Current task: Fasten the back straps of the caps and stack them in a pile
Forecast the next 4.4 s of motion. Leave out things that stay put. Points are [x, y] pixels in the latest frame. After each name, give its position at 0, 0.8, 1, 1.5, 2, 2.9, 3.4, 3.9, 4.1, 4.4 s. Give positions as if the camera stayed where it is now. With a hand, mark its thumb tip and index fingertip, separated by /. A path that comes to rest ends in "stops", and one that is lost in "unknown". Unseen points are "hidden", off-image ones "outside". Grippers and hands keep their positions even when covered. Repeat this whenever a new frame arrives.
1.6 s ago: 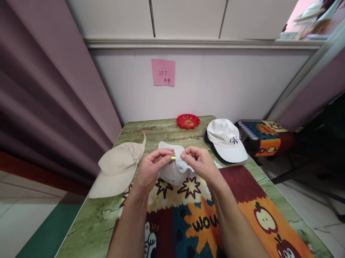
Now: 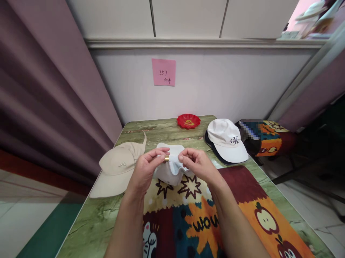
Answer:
white cap with dark pony logo: [170, 165] [170, 165] [170, 166] [171, 168] [170, 168] [163, 217] [171, 202] [227, 106] [232, 121] [231, 131]
left hand: [167, 155]/[168, 159] [163, 154]/[163, 157] [165, 159]/[163, 160] [166, 164]/[166, 166] [162, 162]/[161, 163] unknown
right hand: [178, 158]/[179, 163] [180, 162]/[181, 167] [182, 164]/[183, 168] [183, 163]/[186, 170] [184, 176]/[181, 167] [200, 151]/[185, 152] [209, 211]/[196, 200] [252, 120]/[247, 116] [248, 134]/[248, 132] [247, 140]/[248, 141]

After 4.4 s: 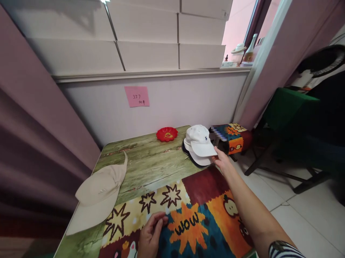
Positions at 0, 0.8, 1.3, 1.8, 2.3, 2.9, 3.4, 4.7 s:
white cap with dark pony logo: [200, 140] [197, 145] [198, 146] stops
beige baseball cap: [99, 196] [99, 196] [99, 196] [104, 193] [137, 181] [153, 183] [151, 183] [150, 188]
left hand: [164, 219]/[166, 215] [162, 219]/[166, 217] [136, 197]/[134, 192] [104, 182]/[90, 184] [134, 174]/[122, 163] [149, 197]/[141, 185] [146, 209]/[160, 192] [154, 184]/[149, 178]
right hand: [213, 146]/[214, 147] [200, 150]/[216, 142] [196, 155]/[213, 147] [190, 170]/[191, 166] [159, 166]/[160, 173] [170, 184]/[171, 182] [174, 175]/[174, 178] [154, 175]/[157, 182]

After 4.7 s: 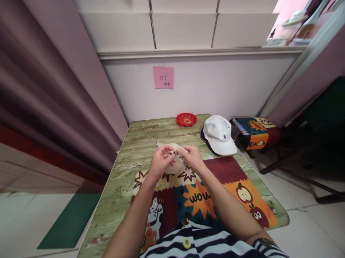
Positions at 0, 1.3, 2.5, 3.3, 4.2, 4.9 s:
left hand: [177, 156]/[173, 151] [168, 153]/[168, 151] [171, 154]/[171, 153] [173, 157]/[172, 155] [172, 156]/[170, 156] [175, 160]/[172, 157]
right hand: [177, 149]/[178, 156] [176, 151]/[176, 156] [177, 155]/[176, 158] [178, 157]/[177, 159] stops

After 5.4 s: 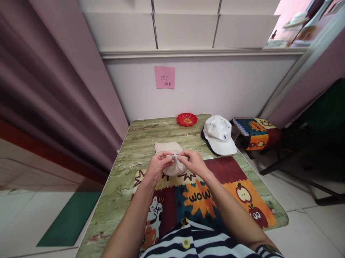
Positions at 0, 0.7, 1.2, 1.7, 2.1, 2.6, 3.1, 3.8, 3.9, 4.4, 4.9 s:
beige baseball cap: [172, 159] [170, 160] [165, 159] [164, 160] [164, 159] [170, 158] [176, 159] stops
left hand: [175, 158]/[172, 155] [173, 160]/[172, 157] [158, 160]/[157, 162] [155, 161]/[155, 163] [153, 161]/[153, 164] [160, 158]/[160, 159] [169, 163]/[166, 158] [168, 162]/[168, 158] [169, 161]/[169, 158] [169, 162]/[169, 155] [169, 164]/[168, 163]
right hand: [179, 157]/[179, 160] [178, 154]/[177, 156] [174, 155]/[178, 161] [172, 156]/[176, 161] [175, 155]/[177, 158] [181, 156]/[183, 159] [172, 159]/[171, 160] [172, 159]/[172, 162] [172, 159]/[172, 162] [182, 153]/[180, 158] [190, 164]/[190, 163]

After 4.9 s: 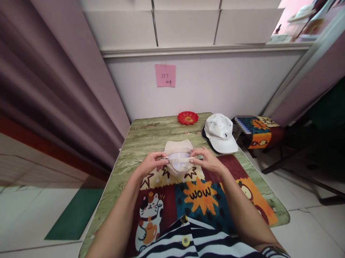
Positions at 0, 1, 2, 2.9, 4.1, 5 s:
beige baseball cap: [179, 157] [178, 158] [177, 163] [176, 166] [225, 110] [221, 132]
left hand: [170, 162]/[168, 161] [167, 166]/[168, 162] [155, 152]/[164, 144] unknown
right hand: [190, 162]/[190, 161] [195, 161]/[186, 154] [203, 147]/[188, 143] [201, 150]/[188, 150] [230, 134]/[233, 130] [226, 154]/[225, 163]

